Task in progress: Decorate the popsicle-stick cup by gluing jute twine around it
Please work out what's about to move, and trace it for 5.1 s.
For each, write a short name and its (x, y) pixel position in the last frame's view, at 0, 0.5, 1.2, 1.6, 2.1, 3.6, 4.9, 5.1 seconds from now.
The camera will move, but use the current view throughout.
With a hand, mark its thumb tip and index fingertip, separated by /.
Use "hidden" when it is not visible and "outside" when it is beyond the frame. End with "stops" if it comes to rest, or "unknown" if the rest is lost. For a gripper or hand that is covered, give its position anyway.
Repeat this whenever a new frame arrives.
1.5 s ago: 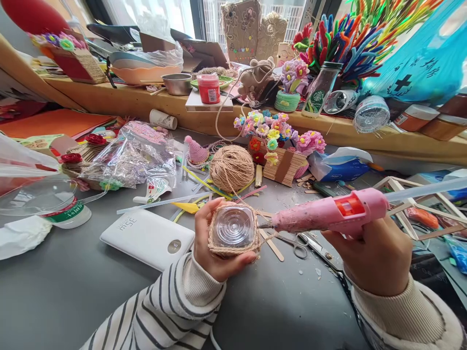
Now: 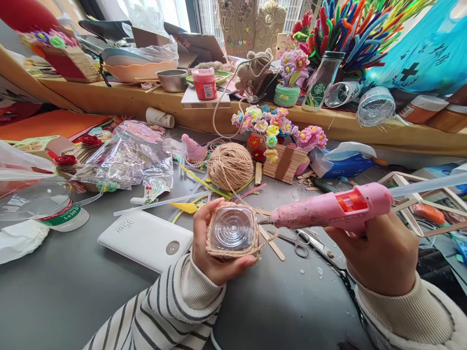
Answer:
popsicle-stick cup: (233, 231) (234, 232) (234, 233) (235, 234) (236, 236) (238, 242) (240, 256) (241, 257)
pink hot glue gun: (339, 208) (336, 204) (339, 204) (339, 201) (341, 201) (352, 194) (315, 197) (310, 201)
left hand: (254, 258)/(222, 201) (256, 264)/(224, 202) (255, 262)/(224, 202) (255, 267)/(225, 203) (257, 270)/(226, 203) (243, 274)/(225, 204) (208, 246)/(224, 197) (212, 244)/(228, 198)
right hand: (332, 213)/(331, 195) (330, 212)/(332, 195) (333, 213)/(331, 203) (332, 213)/(332, 195) (335, 210)/(334, 191) (329, 205)/(342, 212) (311, 202)/(319, 204) (302, 208)/(302, 206)

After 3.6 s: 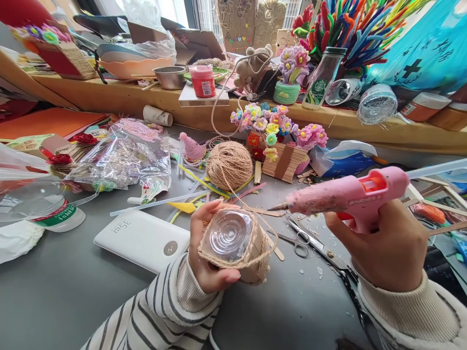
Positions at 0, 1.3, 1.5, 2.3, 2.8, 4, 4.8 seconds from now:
popsicle-stick cup: (236, 244) (238, 257) (239, 258) (243, 262) (244, 263) (248, 270) (250, 273)
pink hot glue gun: (354, 195) (314, 197) (310, 201) stops
jute twine strand: (265, 223) (265, 223) (265, 223) (265, 223) (266, 220) (272, 244) (277, 223)
left hand: (241, 277)/(223, 204) (205, 249)/(222, 197) (209, 246)/(226, 198) (230, 256)/(235, 201) (234, 260)/(238, 202) (229, 261)/(242, 204) (233, 267)/(245, 206)
right hand: (329, 205)/(342, 212) (310, 202)/(319, 203) (302, 207)/(302, 206) (274, 248)/(275, 234) (279, 244)/(277, 237) (295, 250)/(279, 258) (292, 251)/(277, 256)

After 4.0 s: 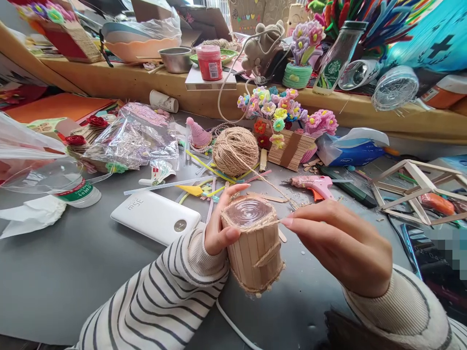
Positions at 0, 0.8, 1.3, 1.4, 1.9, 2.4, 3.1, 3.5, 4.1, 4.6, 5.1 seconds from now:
popsicle-stick cup: (252, 244) (255, 245) (255, 246) (255, 247) (254, 258) (253, 259) (253, 250) (246, 223) (241, 214) stops
jute twine strand: (277, 220) (282, 201) (284, 199) (284, 200) (284, 201) (282, 204) (277, 199) (273, 196) stops
left hand: (236, 234)/(248, 186) (240, 238)/(251, 188) (235, 242)/(252, 189) (238, 240)/(252, 188) (228, 234)/(259, 194) (243, 246)/(263, 195) (230, 229)/(256, 189) (249, 247)/(236, 184) (262, 241)/(226, 187) (269, 249)/(230, 189) (268, 246)/(228, 186)
right hand: (299, 227)/(283, 232) (295, 228)/(281, 231) (295, 229)/(277, 230) (294, 228)/(277, 229) (293, 229)/(285, 228) (294, 239)/(284, 238) (292, 222)/(281, 223) (275, 267)/(276, 207) (275, 313)/(274, 210) (279, 313)/(272, 207) (274, 307)/(269, 206)

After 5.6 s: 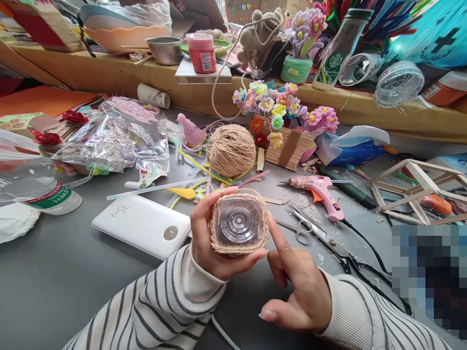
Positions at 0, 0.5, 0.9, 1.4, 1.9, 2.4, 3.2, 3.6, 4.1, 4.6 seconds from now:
popsicle-stick cup: (239, 224) (239, 224) (242, 227) (243, 227) (243, 229) (244, 229) (246, 230) (240, 226) stops
left hand: (265, 255)/(222, 193) (265, 252)/(223, 193) (269, 264)/(228, 197) (268, 263)/(230, 196) (267, 264)/(231, 197) (269, 267)/(232, 198) (269, 269)/(237, 199) (265, 260)/(227, 196) (265, 253)/(220, 195) (265, 252)/(224, 193)
right hand: (268, 326)/(267, 212) (264, 315)/(267, 214) (279, 297)/(267, 209) (277, 299)/(264, 211) (274, 293)/(267, 212) (281, 285)/(269, 208) (276, 274)/(270, 212) (277, 274)/(273, 206) (266, 324)/(268, 218) (260, 318)/(264, 219)

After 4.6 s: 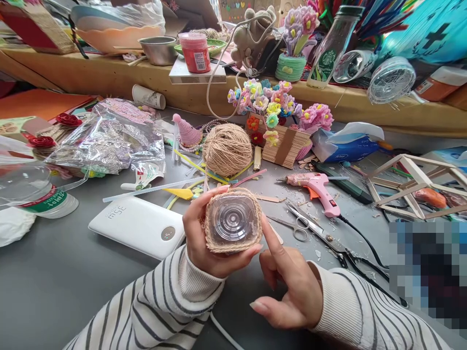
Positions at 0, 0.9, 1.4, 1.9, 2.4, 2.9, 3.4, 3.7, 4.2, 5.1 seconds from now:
popsicle-stick cup: (233, 222) (232, 221) (234, 217) (236, 216) (235, 216) (234, 217) (235, 233) (246, 253) (249, 261) (252, 238)
left hand: (261, 249)/(219, 192) (261, 252)/(216, 191) (259, 243)/(219, 188) (257, 242)/(219, 188) (258, 241)/(222, 187) (256, 236)/(217, 190) (228, 237)/(218, 184) (219, 226)/(239, 190) (226, 218)/(246, 190) (229, 193)/(244, 191)
right hand: (256, 314)/(259, 217) (263, 306)/(263, 213) (259, 292)/(255, 210) (263, 282)/(255, 207) (261, 281)/(254, 208) (256, 297)/(257, 215) (271, 253)/(266, 212) (279, 234)/(289, 249) (266, 323)/(262, 207) (265, 279)/(266, 199)

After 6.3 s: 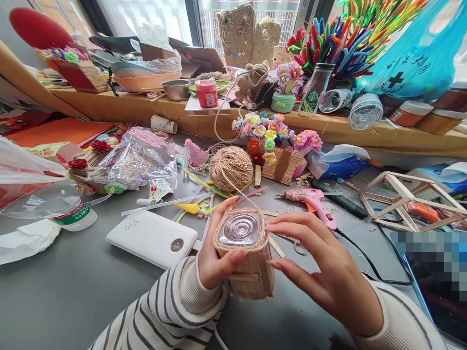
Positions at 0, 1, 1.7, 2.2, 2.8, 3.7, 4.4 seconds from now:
popsicle-stick cup: (244, 252) (237, 258) (244, 260) (245, 258) (248, 270) (251, 280) (250, 282)
jute twine strand: (250, 201) (254, 197) (276, 252) (273, 250) (275, 255) (276, 265) (277, 268)
left hand: (242, 252)/(236, 200) (226, 249)/(230, 196) (234, 255)/(238, 200) (244, 265)/(242, 201) (234, 272)/(249, 203) (232, 272)/(264, 210) (230, 276)/(264, 211)
right hand: (275, 256)/(270, 232) (266, 217)/(264, 219) (283, 258)/(278, 243) (276, 244)/(280, 251) (274, 248)/(279, 255) (272, 259)/(287, 264) (278, 260)/(294, 268)

